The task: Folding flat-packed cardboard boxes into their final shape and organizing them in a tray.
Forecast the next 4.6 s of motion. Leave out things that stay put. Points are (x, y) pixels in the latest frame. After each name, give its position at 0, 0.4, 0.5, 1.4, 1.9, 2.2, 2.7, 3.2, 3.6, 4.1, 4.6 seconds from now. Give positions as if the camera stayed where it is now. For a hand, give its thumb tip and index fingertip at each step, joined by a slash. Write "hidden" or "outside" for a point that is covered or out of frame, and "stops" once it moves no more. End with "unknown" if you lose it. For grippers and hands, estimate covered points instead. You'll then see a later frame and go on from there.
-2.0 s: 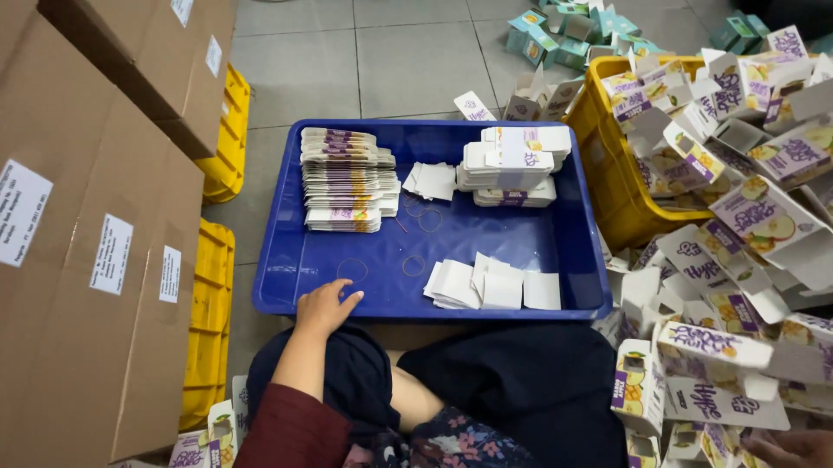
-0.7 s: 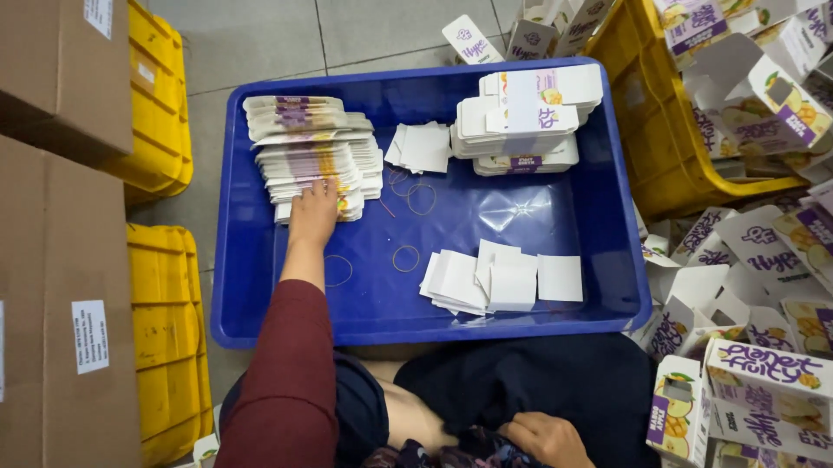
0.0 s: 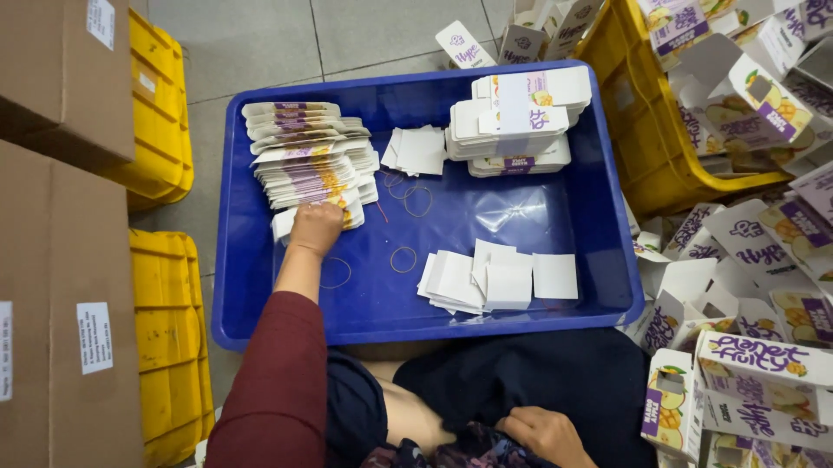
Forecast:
white and purple fruit-print carton: (318, 218) (326, 224) (329, 222) (344, 226) (412, 248) (427, 231) (413, 269) (397, 251) (406, 270) (413, 297) (406, 269)
left hand: (331, 207)/(328, 216) (337, 225)/(328, 222) (340, 237)/(328, 218) (321, 256)/(318, 249) (377, 256)/(374, 237) (401, 267)/(378, 234) (382, 273)/(379, 257) (388, 262)/(354, 221) (390, 263)/(381, 224) (408, 285)/(399, 255) (431, 290)/(378, 239)
right hand: (508, 432)/(501, 424) (509, 434)/(500, 429) (508, 436)/(502, 433) (507, 406)/(509, 400) (441, 258)/(446, 229) (437, 261)/(445, 240) (425, 309)/(424, 224) (391, 297)/(415, 217) (416, 283)/(426, 219) (436, 271)/(438, 273) (427, 281)/(430, 269)

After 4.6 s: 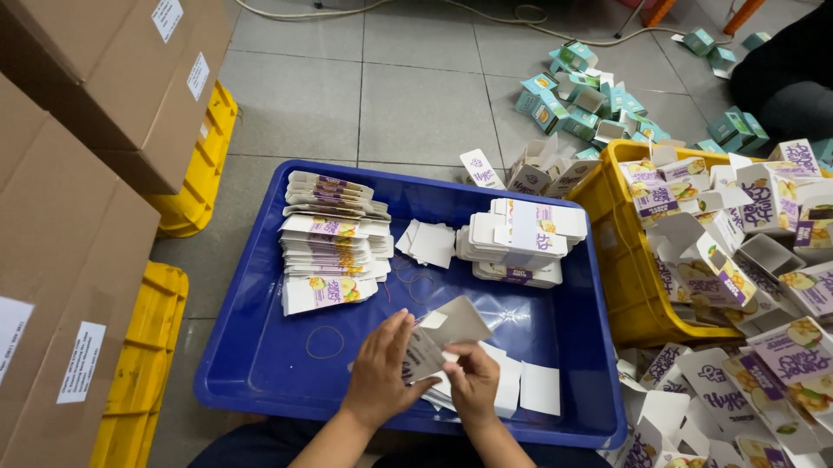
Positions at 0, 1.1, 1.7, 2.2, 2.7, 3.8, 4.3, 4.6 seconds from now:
white and purple fruit-print carton: (423, 351) (414, 350) (419, 351) (422, 349) (425, 339) (380, 319) (409, 343) (414, 352)
white cardboard insert: (506, 382) (506, 382) (506, 382) (506, 382) (506, 382) (474, 379) (448, 328) (447, 348)
left hand: (439, 376)/(408, 317) (415, 362)/(411, 326) (432, 366)/(416, 320) (426, 363)/(418, 321) (426, 365)/(403, 319) (376, 337)/(381, 315) (397, 363)/(416, 344) (404, 372)/(419, 343)
right hand: (441, 366)/(443, 355) (437, 358)/(436, 336) (422, 373)/(434, 336) (418, 368)/(417, 335) (440, 350)/(451, 314) (488, 376)/(485, 371) (442, 341)/(447, 313) (432, 353)/(431, 329)

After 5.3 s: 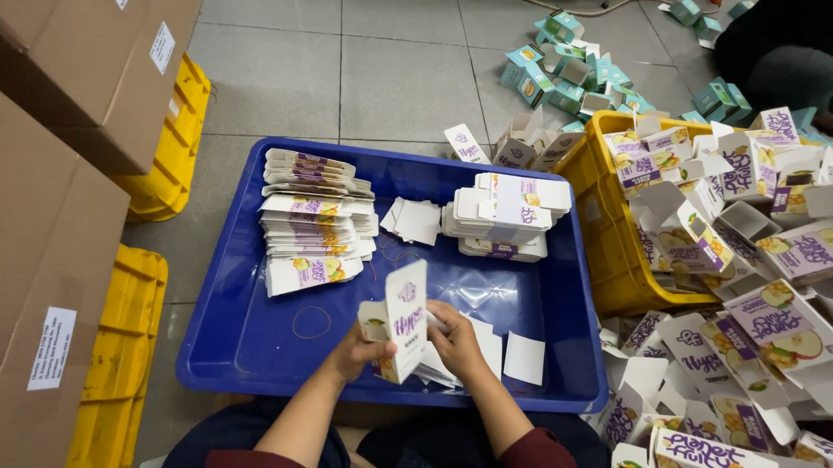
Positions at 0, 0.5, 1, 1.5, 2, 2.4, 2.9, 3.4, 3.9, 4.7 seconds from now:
white and purple fruit-print carton: (398, 328) (388, 318) (384, 295) (391, 302) (400, 308) (406, 322) (403, 340) (407, 350) (414, 343) (534, 317)
white cardboard insert: (435, 320) (436, 309) (456, 293) (431, 308) (435, 323) (438, 333) hidden hidden hidden hidden
left hand: (394, 352)/(399, 323) (390, 349)/(388, 314) (380, 321)/(363, 281) (376, 318)/(378, 285) (382, 324)/(386, 286) (400, 346)/(404, 298) (409, 378)/(399, 320) (421, 385)/(407, 326) (420, 373)/(396, 320) (424, 382)/(386, 301)
right hand: (423, 326)/(416, 306) (435, 315)/(431, 297) (449, 312)/(450, 291) (429, 319)/(439, 302) (429, 338)/(429, 309) (437, 325)/(433, 325) (431, 343)/(428, 339) (425, 352)/(423, 347) (428, 354)/(427, 354) (543, 344)/(547, 351)

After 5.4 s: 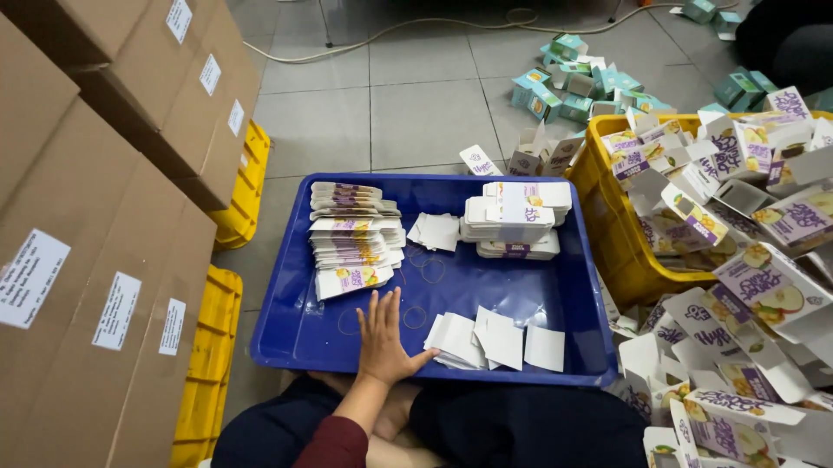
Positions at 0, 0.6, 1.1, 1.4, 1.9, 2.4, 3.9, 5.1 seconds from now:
white and purple fruit-print carton: (354, 279) (354, 279) (351, 279) (350, 272) (455, 295) (413, 311) (441, 424) (454, 373)
left hand: (441, 352)/(395, 290) (410, 334)/(401, 339) (406, 337)/(398, 344) (405, 336)/(400, 342) (407, 330)/(400, 332) (403, 327)/(392, 295) (447, 436)/(433, 382) (454, 366)/(429, 297)

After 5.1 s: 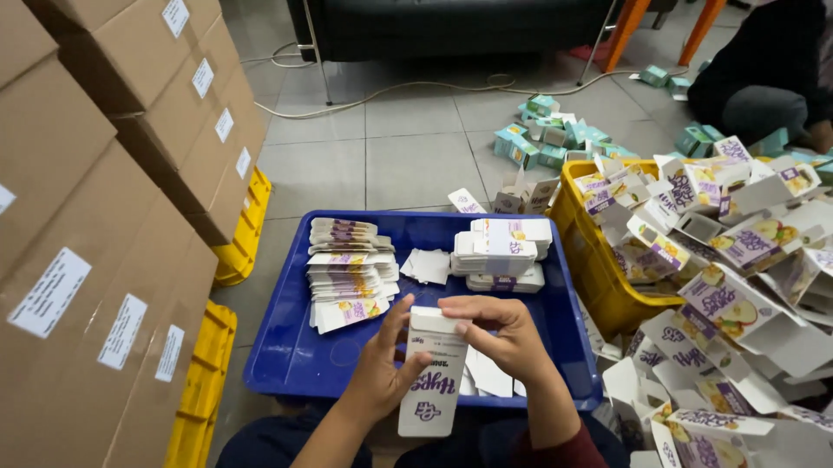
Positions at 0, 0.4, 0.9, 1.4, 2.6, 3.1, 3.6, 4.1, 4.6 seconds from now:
white and purple fruit-print carton: (433, 368) (418, 335) (401, 334) (394, 331) (385, 299) (389, 310) (397, 326) (393, 309) (396, 316)
white cardboard insert: (492, 373) (492, 373) hidden hidden (483, 360) (451, 337) (427, 308) (457, 291) (460, 286)
left hand: (433, 357)/(410, 299) (418, 314)/(409, 272) (401, 318)/(398, 298) (374, 305)/(378, 289) (391, 328)/(375, 295) (392, 338)/(380, 303) (392, 353)/(395, 329) (390, 337)/(379, 302) (392, 344)/(380, 302)
right hand: (458, 331)/(448, 314) (438, 294)/(433, 282) (413, 318)/(409, 302) (426, 326)/(407, 279) (482, 382)/(486, 342) (457, 322)/(457, 318) (418, 319)/(417, 291) (455, 295)/(454, 282) (461, 283)/(450, 281)

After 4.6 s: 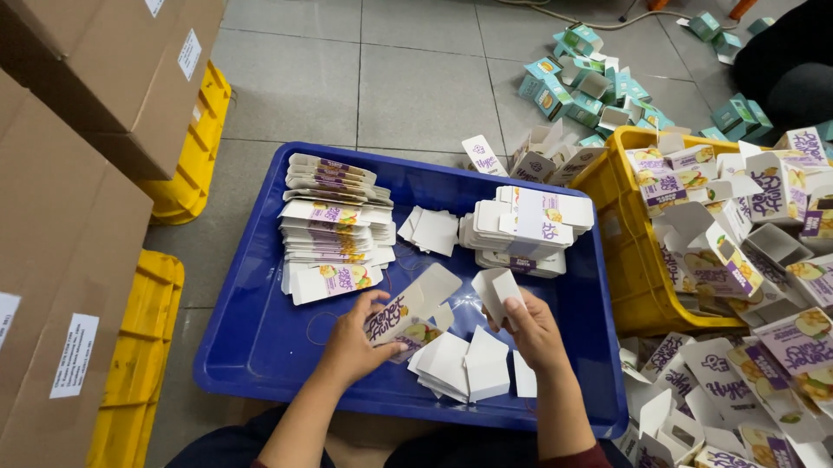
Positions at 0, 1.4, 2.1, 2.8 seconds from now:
white and purple fruit-print carton: (409, 319) (405, 331) (401, 338) (401, 341)
white cardboard insert: (497, 294) (440, 344) hidden hidden
left hand: (400, 354)/(390, 298) (383, 308)/(383, 288) stops
right hand: (509, 300)/(491, 290) (438, 351)/(434, 337) (434, 351)/(425, 342) (433, 354)/(428, 356)

